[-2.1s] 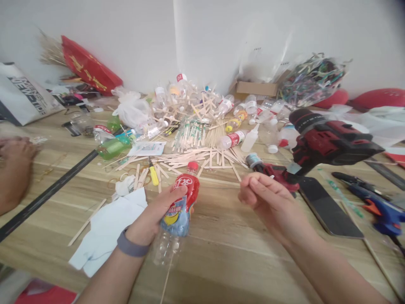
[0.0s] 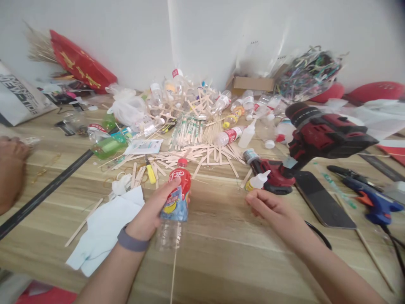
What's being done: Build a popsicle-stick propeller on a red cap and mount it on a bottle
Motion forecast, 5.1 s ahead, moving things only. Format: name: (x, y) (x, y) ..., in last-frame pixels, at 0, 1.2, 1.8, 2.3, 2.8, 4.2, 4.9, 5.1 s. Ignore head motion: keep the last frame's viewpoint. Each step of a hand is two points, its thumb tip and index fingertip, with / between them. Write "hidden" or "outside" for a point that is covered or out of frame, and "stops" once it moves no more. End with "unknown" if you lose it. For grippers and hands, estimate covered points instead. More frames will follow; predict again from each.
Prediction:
red-capped plastic bottle with skewer and propeller: (175, 203) (214, 186) (214, 186) (210, 188) (207, 188) (201, 172) (206, 174) (205, 174)
yellow rubber band: hidden hidden (141, 142) (195, 226) (213, 252) (219, 224) stops
left hand: (184, 178)/(187, 187) (153, 164)/(154, 167) (143, 137)/(140, 140) (201, 223)/(202, 218) (223, 251)/(217, 261) (227, 215)/(216, 224) (224, 221)/(216, 230) (225, 221)/(216, 232)

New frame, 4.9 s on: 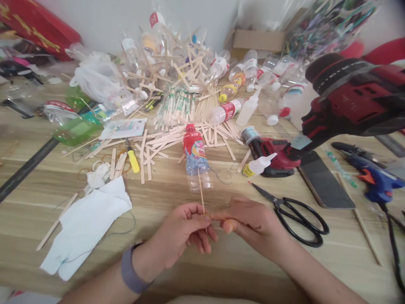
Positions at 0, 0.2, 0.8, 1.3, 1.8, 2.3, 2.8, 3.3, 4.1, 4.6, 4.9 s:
red-capped plastic bottle with skewer and propeller: (197, 160) (197, 161) (197, 159) (198, 160) (199, 157) (198, 158) (207, 155) (202, 158) (200, 155) (203, 158) (204, 158)
yellow rubber band: (214, 218) (214, 215) (215, 225) (213, 216) (218, 209) (213, 219) (216, 214) (213, 217) (215, 205) (213, 216) (213, 220)
left hand: (219, 216)/(209, 223) (219, 216)/(209, 225) (218, 213)/(209, 227) (215, 208)/(206, 227) (197, 208)/(207, 206) (212, 216)/(210, 229) (224, 213)/(221, 223) (223, 212)/(211, 223) (214, 203)/(205, 217) (217, 209)/(213, 225) (218, 210)/(216, 225)
right hand: (223, 226)/(210, 225) (218, 222)/(214, 217) (204, 231)/(198, 223) (204, 220)/(214, 230) (218, 209)/(219, 219) (211, 216)/(218, 229) (212, 220)/(217, 230) (212, 215)/(214, 220) (240, 211)/(241, 219) (211, 240)/(203, 230) (202, 231)/(199, 223)

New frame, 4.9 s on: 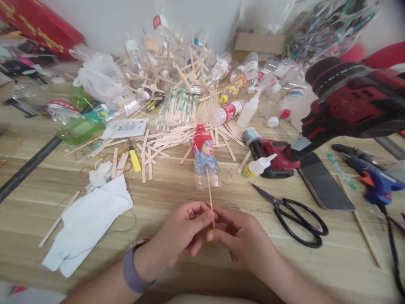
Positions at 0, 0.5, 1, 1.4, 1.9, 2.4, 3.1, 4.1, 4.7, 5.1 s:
red-capped plastic bottle with skewer and propeller: (205, 158) (202, 156) (196, 150) (198, 161) (221, 170) (207, 162) (198, 155) (208, 164) stops
yellow rubber band: (213, 220) (219, 209) (218, 208) (217, 216) (217, 219) (213, 218) (209, 217) (216, 219) (217, 216) (217, 215)
left hand: (219, 210)/(216, 225) (212, 217)/(214, 216) (204, 208)/(212, 213) (216, 218)/(215, 227) (227, 222)/(216, 229) (225, 221)/(212, 227) (217, 208)/(207, 217) (220, 216)/(216, 233) (229, 225)/(222, 240) (230, 229)/(222, 240)
right hand: (202, 230)/(199, 222) (214, 211)/(215, 222) (219, 213)/(215, 217) (216, 221)/(213, 230) (213, 234)/(209, 245) (211, 218)/(209, 223) (219, 228)/(217, 236) (211, 230)/(208, 240) (216, 216)/(215, 226) (215, 214)/(209, 223)

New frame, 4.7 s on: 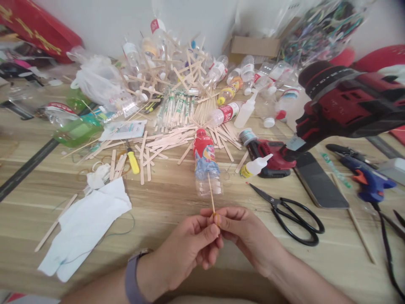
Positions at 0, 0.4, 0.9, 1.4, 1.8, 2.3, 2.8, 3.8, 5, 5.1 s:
red-capped plastic bottle with skewer and propeller: (206, 165) (206, 166) (211, 161) (216, 165) (221, 166) (211, 165) (203, 174) (199, 164) (201, 161) (202, 161)
yellow rubber band: (215, 216) (215, 215) (219, 205) (214, 209) (213, 208) (213, 216) (211, 227) (211, 219) (215, 208) (216, 207)
left hand: (227, 225)/(220, 240) (228, 228)/(220, 240) (230, 236)/(224, 239) (211, 210)/(207, 216) (201, 220)/(197, 227) (208, 212)/(206, 220) (207, 237)/(214, 251) (219, 216)/(215, 225) (217, 210)/(207, 222) (217, 212)/(207, 222)
right hand: (214, 216)/(213, 226) (213, 214)/(208, 223) (218, 202)/(209, 209) (215, 211)/(210, 215) (217, 211)/(214, 215) (215, 210)/(217, 229) (212, 224)/(215, 243) (214, 228)/(209, 227) (232, 208)/(238, 215) (233, 206)/(239, 212)

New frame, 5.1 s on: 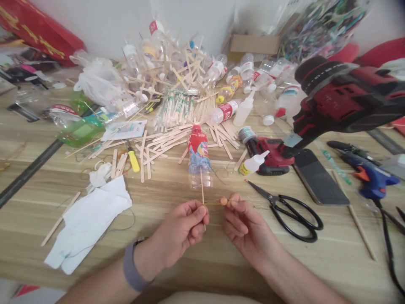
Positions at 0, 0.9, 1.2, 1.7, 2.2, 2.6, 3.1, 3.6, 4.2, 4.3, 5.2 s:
red-capped plastic bottle with skewer and propeller: (199, 159) (223, 166) (231, 166) (220, 150) (230, 160) (229, 158) (206, 167) (192, 168) (198, 162) (193, 163) (196, 164)
yellow rubber band: (213, 203) (212, 221) (215, 225) (216, 215) (219, 212) (220, 205) (213, 218) (210, 223) (209, 214) stops
left hand: (214, 208)/(204, 218) (217, 218)/(209, 222) (218, 216)/(209, 220) (213, 221)/(206, 220) (212, 224)/(209, 224) (204, 212)/(212, 212) (208, 221)/(212, 231) (213, 228)/(210, 235) (218, 216)/(211, 226) (219, 217)/(210, 225) (224, 221)/(217, 230)
right hand: (230, 202)/(236, 208) (202, 236)/(208, 241) (199, 228)/(203, 233) (206, 217)/(199, 218) (215, 204)/(214, 215) (214, 207)/(215, 217) (206, 220)/(210, 234) (204, 228)/(216, 242) (209, 219)/(209, 222) (209, 219)/(211, 224) (212, 216)/(217, 222)

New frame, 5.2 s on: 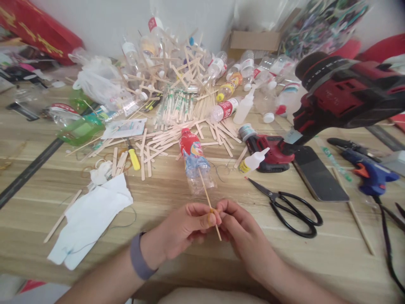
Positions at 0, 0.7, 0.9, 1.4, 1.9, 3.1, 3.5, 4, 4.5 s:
red-capped plastic bottle with skewer and propeller: (196, 161) (192, 156) (193, 156) (205, 157) (218, 154) (220, 150) (211, 158) (188, 158) (205, 153)
yellow rubber band: (212, 212) (208, 206) (208, 213) (211, 217) (218, 210) (219, 203) (214, 208) (207, 218) (211, 207)
left hand: (224, 217)/(217, 226) (217, 204)/(210, 215) (214, 201)/(210, 215) (219, 209)/(211, 220) (217, 208)/(220, 230) (208, 208)/(207, 206) (207, 209)/(210, 212) (209, 224)/(210, 227) (219, 212)/(216, 223)
right hand: (213, 212)/(217, 219) (217, 209)/(226, 237) (211, 220)/(217, 239) (208, 219)/(228, 241) (209, 219)/(221, 236) (216, 210)/(212, 223) (210, 212)/(207, 227) (205, 220)/(208, 240) (210, 216)/(211, 221)

